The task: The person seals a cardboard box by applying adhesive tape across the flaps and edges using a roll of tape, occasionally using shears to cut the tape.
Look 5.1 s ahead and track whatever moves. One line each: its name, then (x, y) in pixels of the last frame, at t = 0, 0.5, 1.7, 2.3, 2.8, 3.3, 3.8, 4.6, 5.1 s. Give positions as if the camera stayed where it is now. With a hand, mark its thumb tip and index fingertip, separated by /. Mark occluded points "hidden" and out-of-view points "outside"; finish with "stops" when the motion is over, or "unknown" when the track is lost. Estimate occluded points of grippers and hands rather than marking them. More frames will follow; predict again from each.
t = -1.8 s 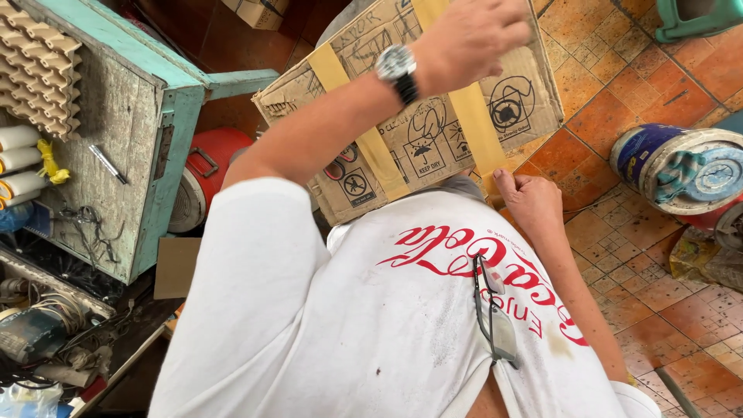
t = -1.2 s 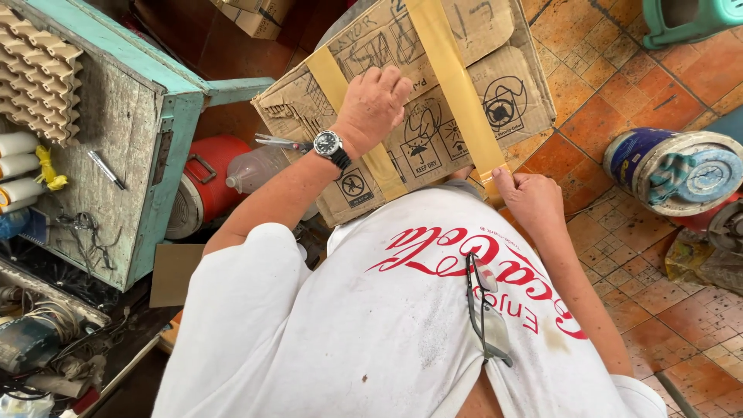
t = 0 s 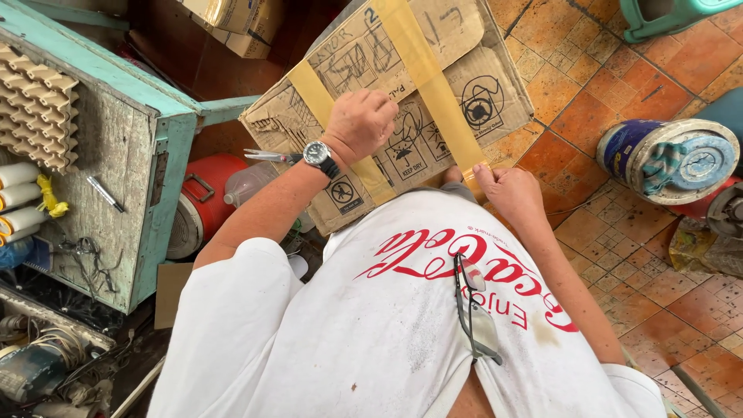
cardboard box: (388, 102) (388, 102) (388, 102) (388, 102) (388, 102) (388, 102) (392, 88) (384, 129) (384, 129)
roll of tan packing tape: (479, 183) (478, 181) (469, 178) (476, 171) (475, 167) (472, 165) (475, 170) stops
left hand: (389, 112)/(389, 112) (495, 130)/(522, 123) (504, 120)/(536, 111) (472, 155)/(480, 102) (438, 132)/(438, 81) (419, 2)/outside (347, 1)/(356, 19) (475, 153)/(473, 111) (468, 148)/(471, 107)
right hand: (478, 170)/(492, 199) (478, 168)/(497, 201) (473, 164)/(494, 191) (474, 157)/(485, 179) (474, 159)/(487, 181) (472, 154)/(495, 179) (477, 154)/(495, 181) (474, 149)/(486, 172) (468, 165)/(475, 172)

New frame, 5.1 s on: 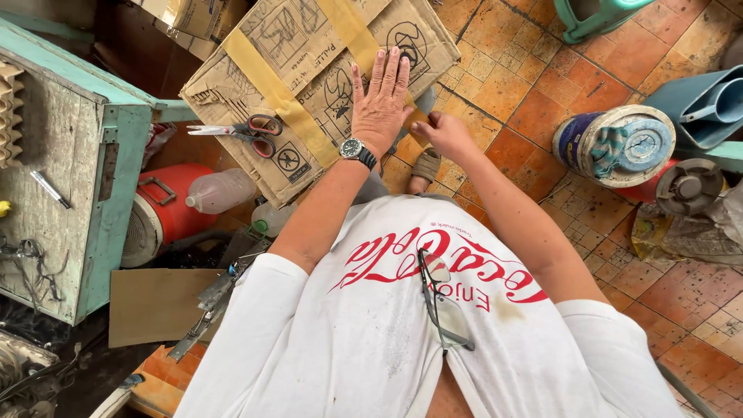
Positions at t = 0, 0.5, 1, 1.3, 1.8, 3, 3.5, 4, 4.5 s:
roll of tan packing tape: (419, 129) (416, 123) (421, 112) (423, 105) (423, 105) (423, 105) (434, 104) stops
scissors with red and black handles: (239, 131) (239, 131) (239, 131) (239, 131) (239, 131) (453, 105) (508, 63) (473, 54) (456, 67)
left hand: (411, 106)/(405, 58) (400, 88)/(402, 53) (413, 79)/(401, 39) (372, 83)/(399, 33) (392, 123)/(400, 89) (385, 181)/(387, 174) (436, 104)/(422, 108) (443, 110)/(436, 109) (444, 110)/(437, 107)
right hand: (412, 124)/(421, 133) (414, 123)/(417, 129) (422, 118)/(421, 114) (433, 111)/(442, 84) (337, 122)/(328, 115) (455, 117)/(435, 96) (528, 78)/(510, 57) (497, 69)/(476, 46) (481, 74)/(459, 56)

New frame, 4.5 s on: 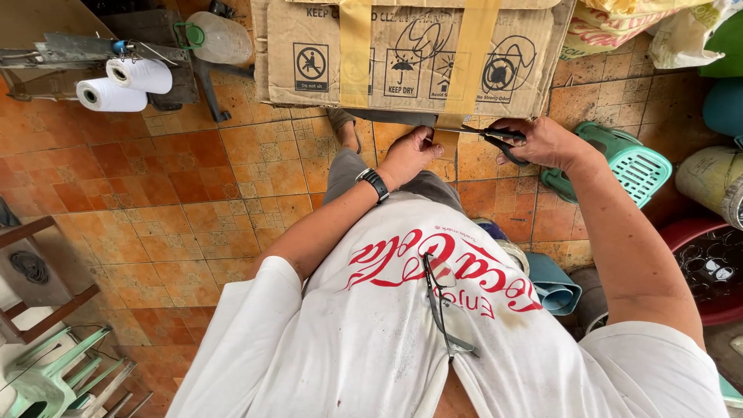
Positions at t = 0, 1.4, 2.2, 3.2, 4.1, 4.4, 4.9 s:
roll of tan packing tape: (443, 144) (302, 158) (209, 85) (211, 83) (212, 81) (204, 73) (196, 69)
scissors with red and black handles: (485, 134) (357, 96) (298, 41) stops
left hand: (443, 148)/(441, 140) (307, 169)/(309, 162) (217, 106)/(219, 97) (215, 100)/(217, 88) (214, 95)/(216, 84) (207, 91)/(209, 79) (201, 86)/(203, 75)
right hand: (492, 162)/(494, 128) (380, 116)/(368, 86) (412, 146)/(430, 134) (445, 121)/(441, 126) (435, 116)/(433, 119) (440, 139)/(454, 133) (419, 133)/(427, 114)

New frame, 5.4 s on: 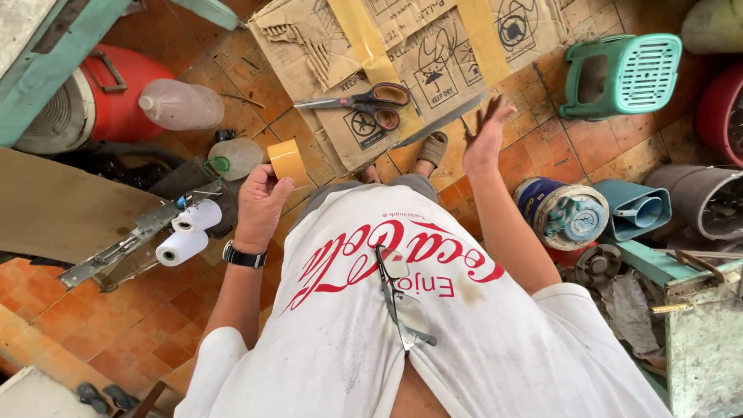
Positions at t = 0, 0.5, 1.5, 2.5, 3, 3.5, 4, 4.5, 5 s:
cardboard box: (409, 52) (409, 52) (408, 35) stops
roll of tan packing tape: (288, 164) (287, 166) (269, 159) (371, 114) (441, 98) (479, 114) (451, 99) (462, 101) (524, 145)
scissors with red and black handles: (356, 102) (356, 102) (356, 102) (356, 102) (356, 102) (356, 102) (315, 22) outside outside
left hand: (291, 179)/(287, 171) (290, 179)/(286, 171) (272, 166)/(270, 158) (376, 134)/(376, 122) (448, 136)/(444, 122) (333, 43)/(341, 24) outside outside outside
right hand: (518, 108)/(505, 91) (462, 122)/(419, 145) (532, 43)/(558, 25) (487, 154)/(495, 157) (450, 150)/(457, 107) (477, 142)/(473, 129) (447, 116)/(450, 115) (465, 114)/(473, 101) (527, 147)/(540, 141)

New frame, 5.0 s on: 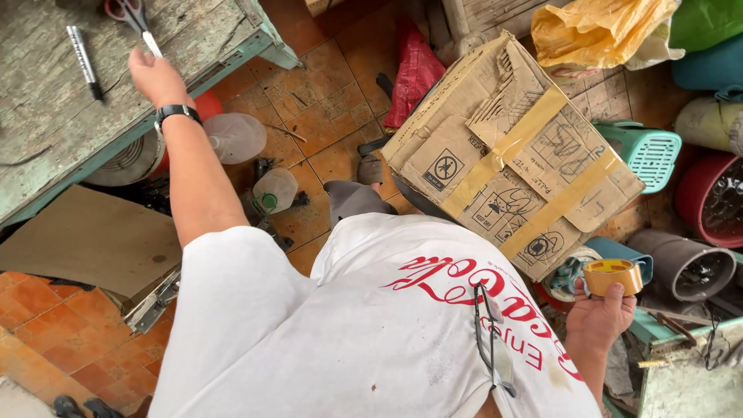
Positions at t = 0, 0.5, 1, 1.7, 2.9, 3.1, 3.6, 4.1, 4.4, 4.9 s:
roll of tan packing tape: (612, 278) (622, 225) (627, 207) (620, 211) (621, 221) (668, 235) (567, 194) (567, 202) (559, 192) (502, 175)
scissors with red and black handles: (137, 21) (183, 56) stops
left hand: (154, 70)/(135, 51) (423, 77)/(425, 62) (469, 91)/(468, 57) (485, 103)/(479, 63) (488, 100)/(470, 54) (475, 78)/(457, 51) (528, 165)/(530, 126) (550, 225)/(568, 195) (548, 206)/(553, 196) (500, 166)/(491, 169)
right hand: (618, 284)/(624, 276) (629, 226)/(632, 224) (619, 206)/(620, 202) (609, 209)/(605, 212) (615, 225)/(613, 220) (662, 243)/(669, 238) (557, 224)/(560, 211) (549, 228)/(549, 209) (539, 218)/(541, 205) (495, 196)/(503, 192)

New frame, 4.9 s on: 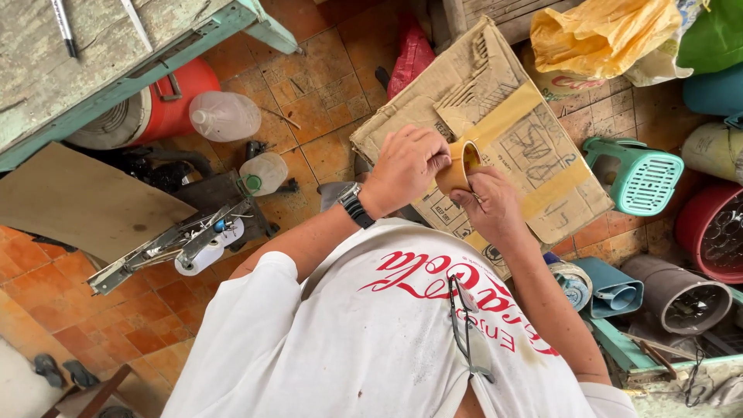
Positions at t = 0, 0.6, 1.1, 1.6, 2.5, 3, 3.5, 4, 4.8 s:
roll of tan packing tape: (459, 168) (436, 116) (453, 119) (455, 119) (448, 107) (452, 110) (460, 114) (461, 128) (525, 190)
left hand: (453, 156)/(444, 159) (419, 84)/(413, 91) (386, 28)/(385, 44) (380, 31)/(376, 42) (400, 62)/(390, 68) (413, 81)/(403, 78) (406, 78)/(422, 70) (432, 135)/(418, 77) (429, 138)/(414, 77)
right hand: (453, 190)/(463, 188) (437, 127)/(464, 144) (462, 115)/(478, 138) (466, 112)/(475, 133) (461, 97)/(461, 111) (466, 100)/(460, 109) (474, 100)/(467, 112) (471, 119)/(468, 133) (520, 179)/(542, 201)

